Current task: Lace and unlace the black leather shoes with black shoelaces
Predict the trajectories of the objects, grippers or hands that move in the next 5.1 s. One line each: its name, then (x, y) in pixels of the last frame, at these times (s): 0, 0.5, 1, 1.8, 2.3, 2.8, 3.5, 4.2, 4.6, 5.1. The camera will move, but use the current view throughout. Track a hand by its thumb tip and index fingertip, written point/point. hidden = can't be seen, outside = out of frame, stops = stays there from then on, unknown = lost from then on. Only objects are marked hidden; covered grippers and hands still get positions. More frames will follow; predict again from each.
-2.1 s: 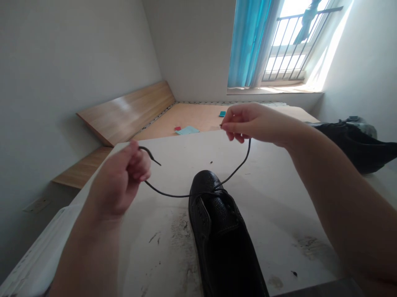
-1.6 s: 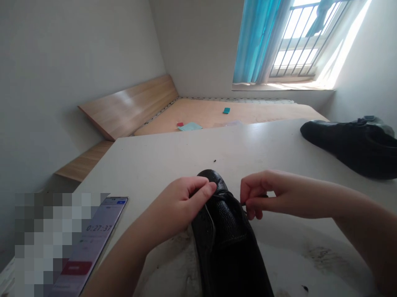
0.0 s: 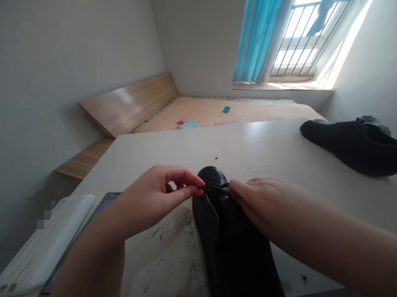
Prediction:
black shoelace: (218, 189) (224, 188) (225, 187) (206, 199) (231, 165) (272, 166) (253, 183) (233, 190) (223, 186) (229, 184)
left hand: (200, 189)/(204, 190) (197, 216)/(194, 225) (197, 212)/(194, 218) (202, 206)/(198, 215) (200, 184)/(204, 195) (213, 188)/(215, 194) (230, 183)/(235, 185) (207, 161)/(217, 161) (209, 167)/(213, 170) (212, 170)/(213, 170)
right hand: (246, 208)/(238, 206) (251, 163)/(244, 170) (216, 151)/(209, 151) (218, 203)/(213, 211) (256, 111)/(259, 124) (311, 76)/(289, 107) (240, 110)/(257, 134) (211, 167)/(224, 178) (219, 168)/(210, 161) (226, 159)/(210, 156)

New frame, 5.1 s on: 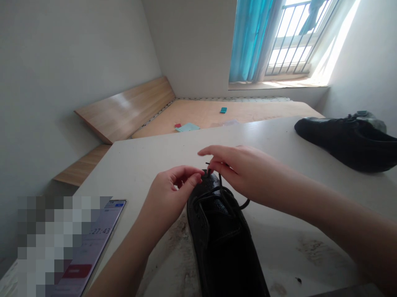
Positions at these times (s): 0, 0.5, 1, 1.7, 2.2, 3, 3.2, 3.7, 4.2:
black leather shoe: (221, 238) (221, 238) (221, 238) (221, 238) (226, 241) (227, 251) (226, 248) (222, 253) (220, 250)
black shoelace: (220, 188) (213, 191) (216, 191) (240, 185) (242, 208) hidden (218, 175) hidden (216, 166)
left hand: (203, 175)/(205, 174) (204, 174)/(207, 177) (207, 175)/(206, 177) (195, 179)/(207, 171) (230, 228)/(226, 177) (241, 232)/(235, 205) (242, 232)/(230, 191) (237, 229)/(239, 196) (205, 178)/(216, 182)
right hand: (215, 163)/(200, 160) (211, 172)/(211, 180) (206, 172)/(211, 178) (214, 122)/(228, 154) (255, 206)/(261, 226) unknown

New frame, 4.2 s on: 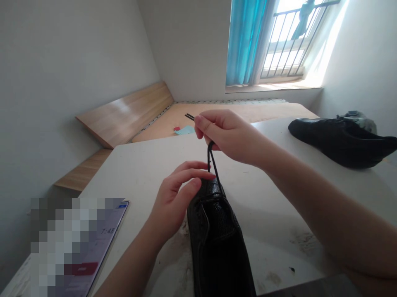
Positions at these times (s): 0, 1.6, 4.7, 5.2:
black leather shoe: (217, 239) (217, 231) (220, 236) hidden
black shoelace: (212, 165) (214, 198) (214, 199) hidden
left hand: (203, 177)/(213, 180) (183, 198)/(168, 215) (201, 221)/(198, 229) unknown
right hand: (190, 116)/(202, 139) (246, 212)/(252, 216) (239, 213)/(234, 225) unknown

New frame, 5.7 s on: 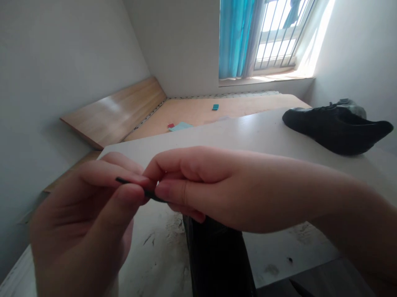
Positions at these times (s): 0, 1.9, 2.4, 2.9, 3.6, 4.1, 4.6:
black leather shoe: (215, 246) (218, 236) (217, 234) (216, 236) (216, 240) stops
black shoelace: (151, 194) hidden hidden (205, 226) (200, 166) (202, 194) (201, 192)

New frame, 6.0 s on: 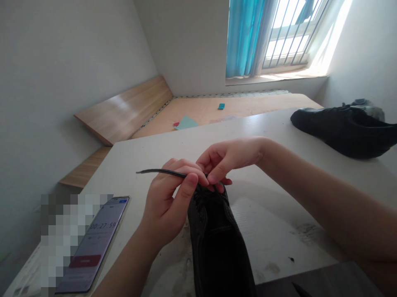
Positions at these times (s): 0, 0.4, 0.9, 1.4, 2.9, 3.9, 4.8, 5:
black leather shoe: (218, 233) (218, 233) (218, 233) (219, 233) (213, 218) stops
black shoelace: (202, 183) (206, 182) (210, 196) (213, 201) (214, 183) (214, 179) (211, 176) (212, 175)
left hand: (196, 172)/(212, 190) (192, 170)/(204, 185) (195, 189)/(176, 206) (202, 209)/(196, 212) (202, 180)/(199, 194) (212, 179)/(208, 186) (214, 173)/(216, 174) (213, 173)/(218, 171)
right hand: (207, 185)/(207, 186) (195, 146)/(206, 158) (231, 180)/(236, 187) (225, 200)/(233, 198) (226, 181)/(241, 192) (218, 183)/(217, 184) (216, 179)/(211, 181) (215, 178)/(213, 181)

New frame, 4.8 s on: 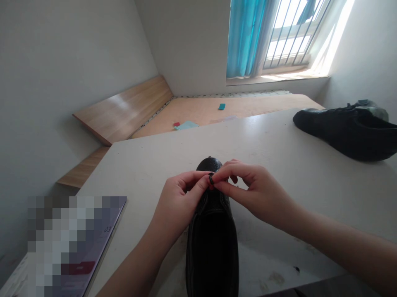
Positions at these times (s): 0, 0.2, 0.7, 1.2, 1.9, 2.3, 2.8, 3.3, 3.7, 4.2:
black shoelace: (212, 180) (212, 179) (211, 181) (213, 184) (216, 187) (215, 185) (214, 184) (212, 185) (214, 188) (214, 187)
left hand: (215, 176)/(217, 177) (213, 176)/(219, 174) (211, 184)/(218, 176) (215, 178)/(221, 177) (218, 184)/(218, 178) (211, 189)/(217, 181) (207, 187)/(216, 180) (204, 188)/(205, 187) (204, 190)/(205, 193) (205, 188)/(204, 193)
right hand: (216, 183)/(212, 185) (216, 182)/(214, 185) (216, 180)/(213, 180) (216, 180)/(219, 183) (224, 184)/(218, 189) (220, 184)/(218, 188) (218, 185)/(216, 189) (220, 186)/(219, 190) (218, 175)/(219, 191) (214, 183)/(217, 190)

